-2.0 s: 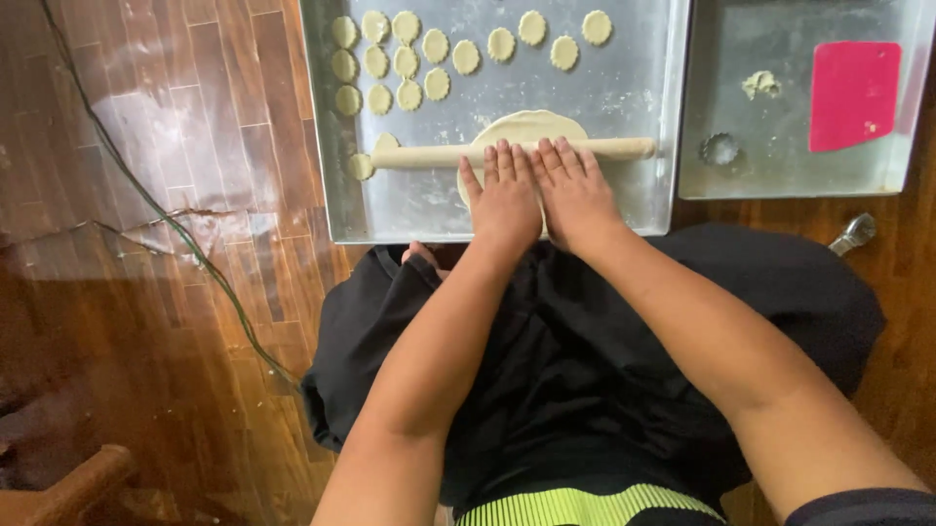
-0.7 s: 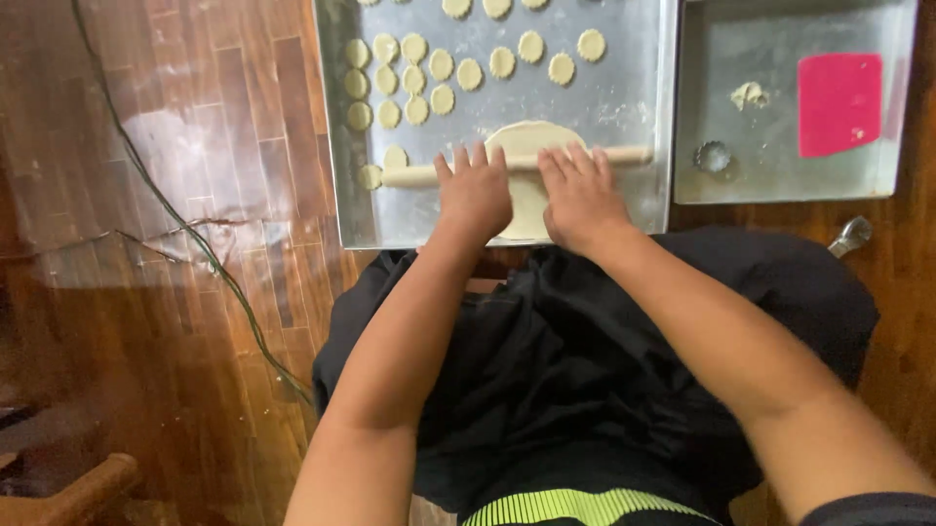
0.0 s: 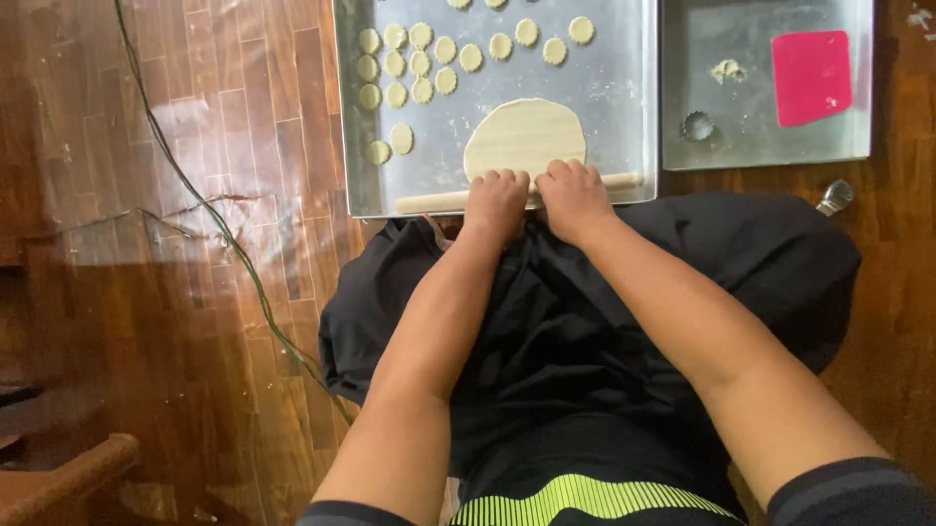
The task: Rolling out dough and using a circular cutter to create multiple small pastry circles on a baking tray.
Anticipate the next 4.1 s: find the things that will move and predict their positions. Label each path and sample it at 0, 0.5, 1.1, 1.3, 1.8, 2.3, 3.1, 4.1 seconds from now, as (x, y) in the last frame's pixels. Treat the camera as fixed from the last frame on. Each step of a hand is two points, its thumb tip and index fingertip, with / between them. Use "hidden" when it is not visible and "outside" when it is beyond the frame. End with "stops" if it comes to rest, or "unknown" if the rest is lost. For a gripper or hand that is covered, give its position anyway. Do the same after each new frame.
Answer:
wooden rolling pin: (521, 193) (523, 214) (521, 169) (515, 149) (508, 104) (510, 91) (655, 23) (792, 111)
left hand: (517, 200)/(514, 185) (520, 217)/(516, 209) (527, 183)/(511, 154) (523, 144)/(506, 114) (510, 74)/(489, 23) (487, 75)/(488, 41) (601, 325)/(605, 329) (547, 237)/(541, 220)
right hand: (552, 198)/(550, 193) (547, 207)/(549, 212) (535, 197)/(537, 161) (529, 156)/(533, 122) (514, 70)/(537, 17) (518, 56)/(518, 31) (655, 34)/(665, 29) (752, 111)/(784, 83)

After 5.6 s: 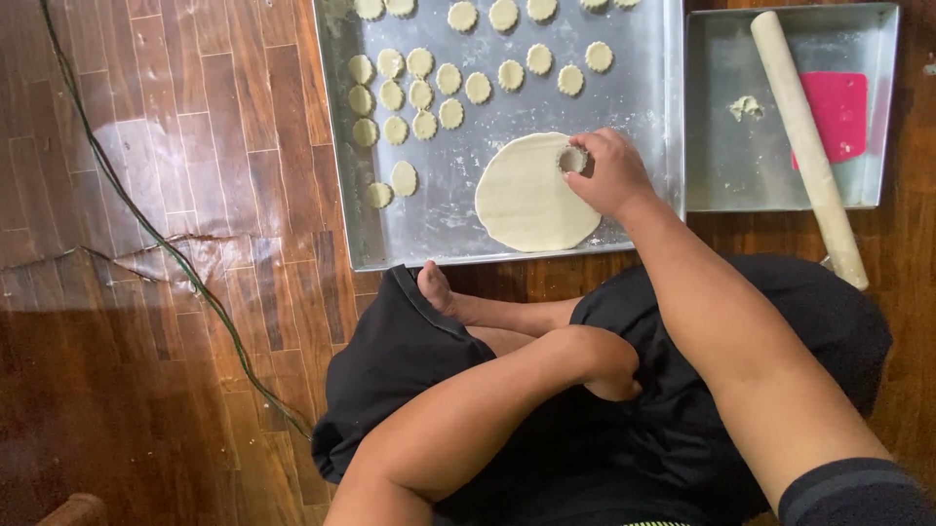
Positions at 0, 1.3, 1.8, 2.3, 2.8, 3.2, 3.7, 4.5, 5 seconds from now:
round fluted metal cutter: (573, 159) (575, 154) (575, 157) (572, 164) (585, 137) (548, 157) (534, 158) stops
right hand: (572, 175)/(575, 143) (569, 173)/(573, 141) (570, 170)/(573, 151) (565, 176)/(574, 149) (577, 151)/(589, 123) (547, 172)/(542, 129) (527, 174)/(529, 122) (535, 171)/(535, 152) (532, 181)/(539, 153)

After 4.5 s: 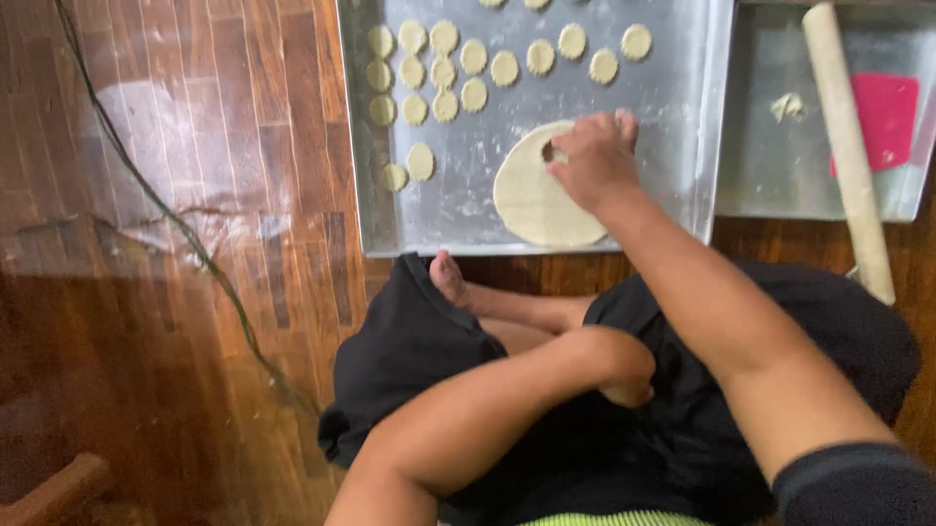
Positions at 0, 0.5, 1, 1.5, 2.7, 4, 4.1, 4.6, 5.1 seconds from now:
round fluted metal cutter: (556, 152) (556, 155) (578, 112) (520, 167) (523, 170) (533, 203) (528, 204) (521, 203) (520, 205)
left hand: (650, 387)/(621, 378) (654, 390)/(623, 380) (658, 393)/(620, 382) (659, 390)/(624, 380) (650, 396)/(628, 380) (664, 394)/(642, 377) stops
right hand: (554, 162)/(556, 142) (551, 172)/(560, 143) (571, 120)/(582, 94) (520, 181)/(516, 151) (515, 186)/(522, 152) (529, 216)/(523, 189) (524, 216)/(518, 191) (517, 213)/(515, 178) (515, 217)/(516, 186)

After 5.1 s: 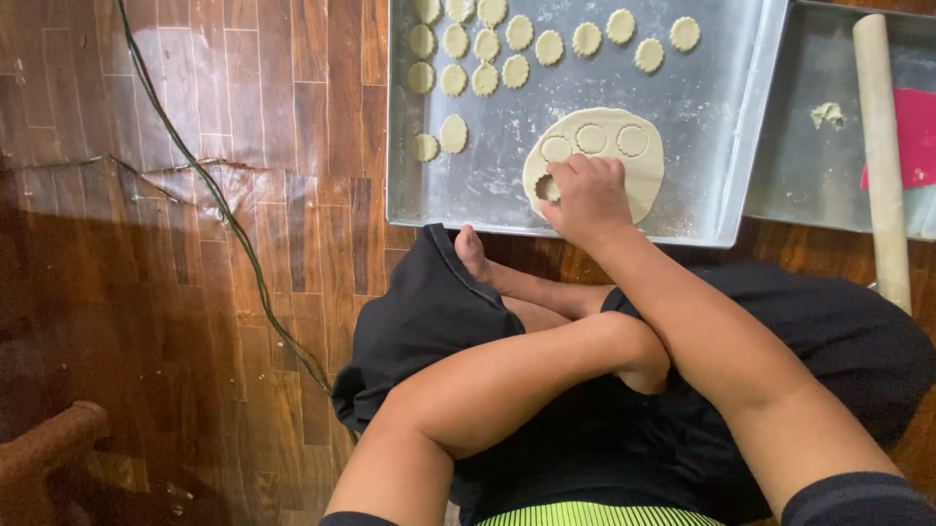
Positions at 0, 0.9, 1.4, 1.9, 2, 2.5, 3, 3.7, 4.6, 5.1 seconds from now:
round fluted metal cutter: (550, 188) (548, 186) (548, 186) (576, 167) (620, 146) (585, 174) (589, 168) (582, 173) (585, 173) (622, 175)
right hand: (544, 201)/(549, 169) (547, 193)/(551, 178) (540, 197)/(558, 173) (562, 172)/(580, 148) (602, 156)/(624, 129) (582, 185)/(588, 157) (582, 179)/(595, 147) (580, 182)/(581, 166) (575, 178)/(597, 156) (623, 192)/(630, 159)

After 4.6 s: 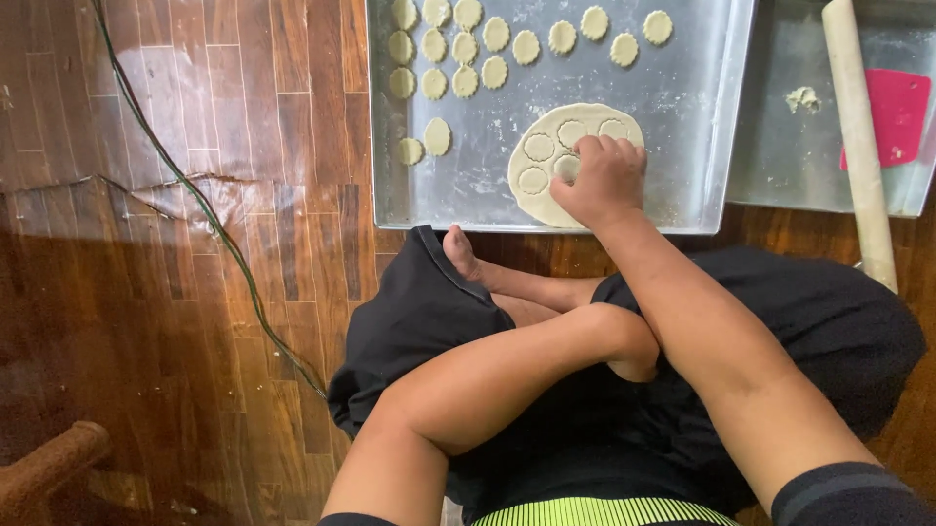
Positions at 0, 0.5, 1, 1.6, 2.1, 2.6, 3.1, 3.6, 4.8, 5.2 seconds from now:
round fluted metal cutter: (567, 169) (604, 170) (599, 170) (598, 167) (600, 169) (596, 168) (597, 166) (600, 167) (595, 170) (593, 172)
right hand: (558, 175)/(579, 152) (606, 186)/(611, 154) (601, 186)/(604, 152) (672, 143)/(678, 112) (600, 185)/(603, 152) (600, 181)/(604, 149) (659, 161)/(664, 128) (596, 186)/(604, 148) (593, 177)/(598, 160) (591, 183)/(601, 156)

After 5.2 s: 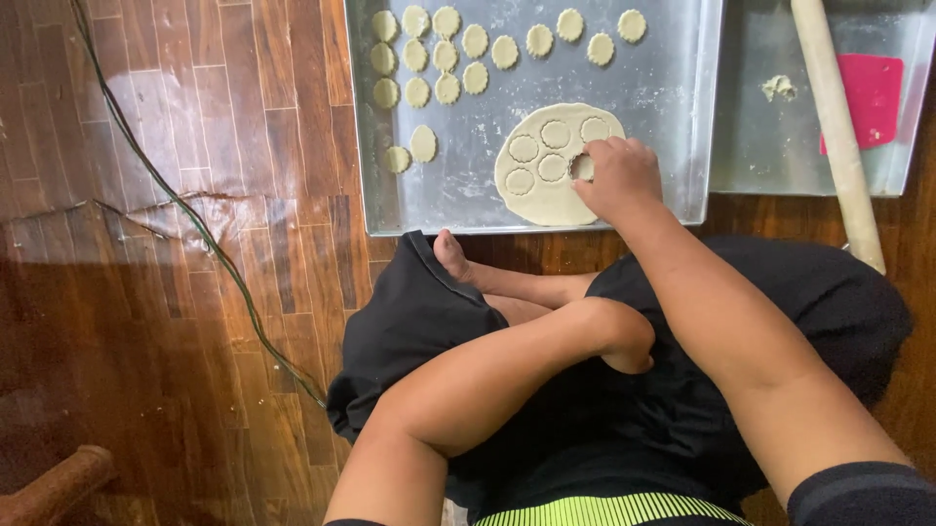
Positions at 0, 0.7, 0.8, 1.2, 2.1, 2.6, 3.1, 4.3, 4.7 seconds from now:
round fluted metal cutter: (582, 168) (612, 164) (611, 166) (610, 161) (615, 167) (611, 163) (611, 162) (598, 191) (596, 193)
right hand: (581, 179)/(589, 152) (614, 181)/(617, 149) (612, 182)/(618, 151) (633, 162)/(637, 128) (619, 181)/(620, 139) (614, 176)/(619, 156) (608, 178)/(621, 149) (603, 202)/(621, 167) (600, 210)/(609, 177)

